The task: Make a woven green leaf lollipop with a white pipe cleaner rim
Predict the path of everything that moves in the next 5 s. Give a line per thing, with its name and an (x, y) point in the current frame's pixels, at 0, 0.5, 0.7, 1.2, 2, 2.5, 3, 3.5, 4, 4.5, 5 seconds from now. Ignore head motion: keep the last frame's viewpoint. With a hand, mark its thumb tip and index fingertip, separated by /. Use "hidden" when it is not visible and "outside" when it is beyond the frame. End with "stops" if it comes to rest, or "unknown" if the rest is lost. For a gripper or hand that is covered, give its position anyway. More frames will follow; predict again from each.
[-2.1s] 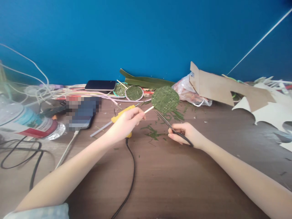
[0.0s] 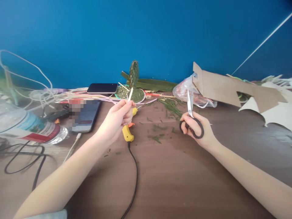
woven green leaf lollipop: (134, 74) (134, 79) (136, 81) (144, 97) (158, 122) (159, 124) (159, 124) (159, 124) (159, 124) (159, 124) (153, 124)
black-handled scissors: (191, 115) (175, 123) (166, 126) (175, 124) (190, 109) (187, 113) (184, 115) (184, 118) stops
yellow hot glue gun: (127, 130) (127, 130) (127, 130) (127, 130) (127, 130) (127, 130) (126, 119) (134, 105) (150, 111) (181, 119) (204, 108)
left hand: (131, 103)/(134, 108) (132, 105)/(136, 110) (134, 108)/(138, 112) (141, 115)/(146, 119) (162, 143)/(162, 149) (161, 151)/(156, 161) (134, 129)/(122, 133) (133, 117)/(126, 122) (150, 126)/(146, 119) (159, 143)/(166, 125) (161, 146)/(160, 147)
right hand: (183, 116)/(182, 122) (173, 123)/(165, 129) (167, 123)/(155, 128) (177, 120)/(163, 127) (186, 108)/(180, 105) (179, 118)/(190, 120) (185, 123)/(187, 118) (188, 113)/(187, 115) (167, 135)/(160, 121) (171, 130)/(164, 122) (196, 121)/(187, 115)

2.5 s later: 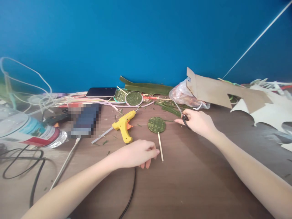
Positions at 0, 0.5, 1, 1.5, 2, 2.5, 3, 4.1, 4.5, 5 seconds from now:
woven green leaf lollipop: (156, 125) (156, 125) (156, 125) (156, 125) (156, 125) (151, 125) (145, 122) (138, 129) stops
yellow hot glue gun: (123, 123) (126, 121) (133, 108) (147, 113) (174, 119) (193, 110) (195, 110) (170, 132) stops
left hand: (158, 151)/(154, 161) (133, 130)/(121, 134) (132, 119)/(125, 124) (148, 127)/(144, 121) (156, 142)/(162, 126) (159, 146)/(157, 147) (142, 119)/(147, 121) (135, 115)/(140, 117) stops
right hand: (175, 120)/(185, 121) (181, 124)/(183, 119) (183, 114)/(183, 116) (163, 135)/(157, 123) (167, 130)/(160, 123) (189, 121)/(181, 116) (186, 120)/(182, 118) (167, 140)/(168, 142) stops

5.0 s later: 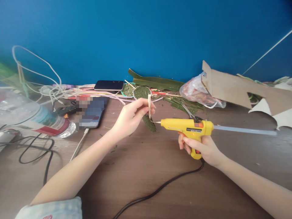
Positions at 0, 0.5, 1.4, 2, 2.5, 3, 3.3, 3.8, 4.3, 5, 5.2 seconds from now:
woven green leaf lollipop: (149, 123) (149, 122) (147, 121) (147, 120) (144, 117) (135, 108) (132, 105) (126, 105) (130, 118) (133, 115) (133, 113)
yellow hot glue gun: (191, 130) (191, 130) (190, 131) (190, 131) (188, 131) (182, 128) (170, 126) (160, 131) stops
white pipe cleaner: hidden hidden hidden hidden hidden hidden hidden hidden (118, 99) (154, 72) (172, 67)
left hand: (148, 108)/(153, 110) (147, 107)/(152, 109) (142, 103)/(147, 104) (141, 101)/(144, 102) (136, 97)/(139, 97) (123, 85)/(125, 85) (118, 82)/(120, 82) (115, 81)/(118, 81) (131, 98)/(136, 99) (130, 95)/(136, 96) (128, 91)/(133, 91)
right hand: (182, 138)/(183, 142) (183, 139)/(182, 140) (182, 140)/(183, 142) (182, 140)/(183, 141) (180, 140)/(180, 142) (178, 137)/(176, 137) (174, 138)/(170, 130) (165, 122)/(167, 123) (140, 100)/(139, 101) (161, 78)/(155, 73) (185, 75)/(176, 75)

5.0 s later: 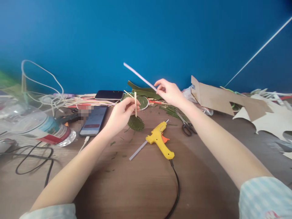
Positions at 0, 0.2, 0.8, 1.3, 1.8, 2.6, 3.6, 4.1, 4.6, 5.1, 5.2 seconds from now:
woven green leaf lollipop: (136, 123) (136, 121) (139, 122) (138, 122) (142, 120) (154, 119) (156, 122) (157, 123) (157, 123) (156, 121) (156, 121)
white pipe cleaner: (153, 87) (167, 84) (178, 118) (187, 111) (181, 114) (167, 112) (162, 116) (162, 116) (165, 116) (167, 115) (167, 114)
left hand: (134, 106)/(138, 107) (133, 103)/(137, 103) (136, 105)/(141, 105) (135, 114)/(138, 114) (141, 115)/(142, 118) (146, 114)/(151, 115) (149, 115)/(152, 117) (150, 115)/(154, 116) (150, 113)/(152, 115) (146, 110)/(146, 110) (146, 110)/(146, 110)
right hand: (159, 91)/(154, 88) (177, 90)/(170, 90) (177, 111)/(175, 114) (168, 107)/(166, 109) (166, 110)/(165, 113) (169, 111)/(167, 114) (167, 116)/(164, 118) (168, 116)/(164, 119) (169, 116)/(164, 118) (168, 116)/(169, 116) (168, 115)/(170, 116)

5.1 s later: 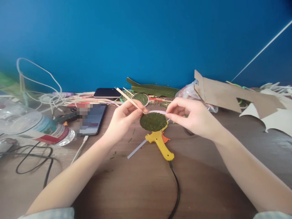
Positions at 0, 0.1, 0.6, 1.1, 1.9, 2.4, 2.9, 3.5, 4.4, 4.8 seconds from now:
woven green leaf lollipop: (153, 122) (153, 121) (152, 116) (152, 115) (159, 124) (162, 126) (162, 128) (163, 131) (166, 131) (165, 129)
white pipe cleaner: (166, 114) (166, 114) (173, 116) (179, 125) (185, 120) (162, 113) (161, 114) (212, 145) (209, 141) (210, 143)
left hand: (142, 109)/(142, 110) (142, 109)/(142, 109) (138, 106)/(137, 106) (137, 106)/(136, 105) (145, 113)/(144, 112) (147, 116)/(146, 116) (148, 118)/(146, 118) (148, 118)/(146, 118) (154, 122)/(151, 121) (155, 123)/(150, 120)

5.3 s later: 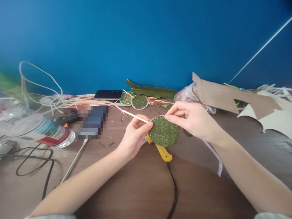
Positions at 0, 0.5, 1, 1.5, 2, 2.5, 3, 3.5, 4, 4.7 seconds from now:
white pipe cleaner: (207, 144) (208, 145) (209, 144) (209, 144) (209, 144) (210, 145) (203, 140) (196, 140) (199, 140) (202, 141)
right hand: (165, 117)/(169, 120) (165, 118)/(168, 121) (166, 117)/(169, 121) (166, 117)/(170, 121) (166, 117)/(169, 122) (165, 118)/(170, 122) (164, 119)/(168, 122) (160, 120)/(164, 122) (162, 116)/(166, 120) (163, 117)/(165, 120)

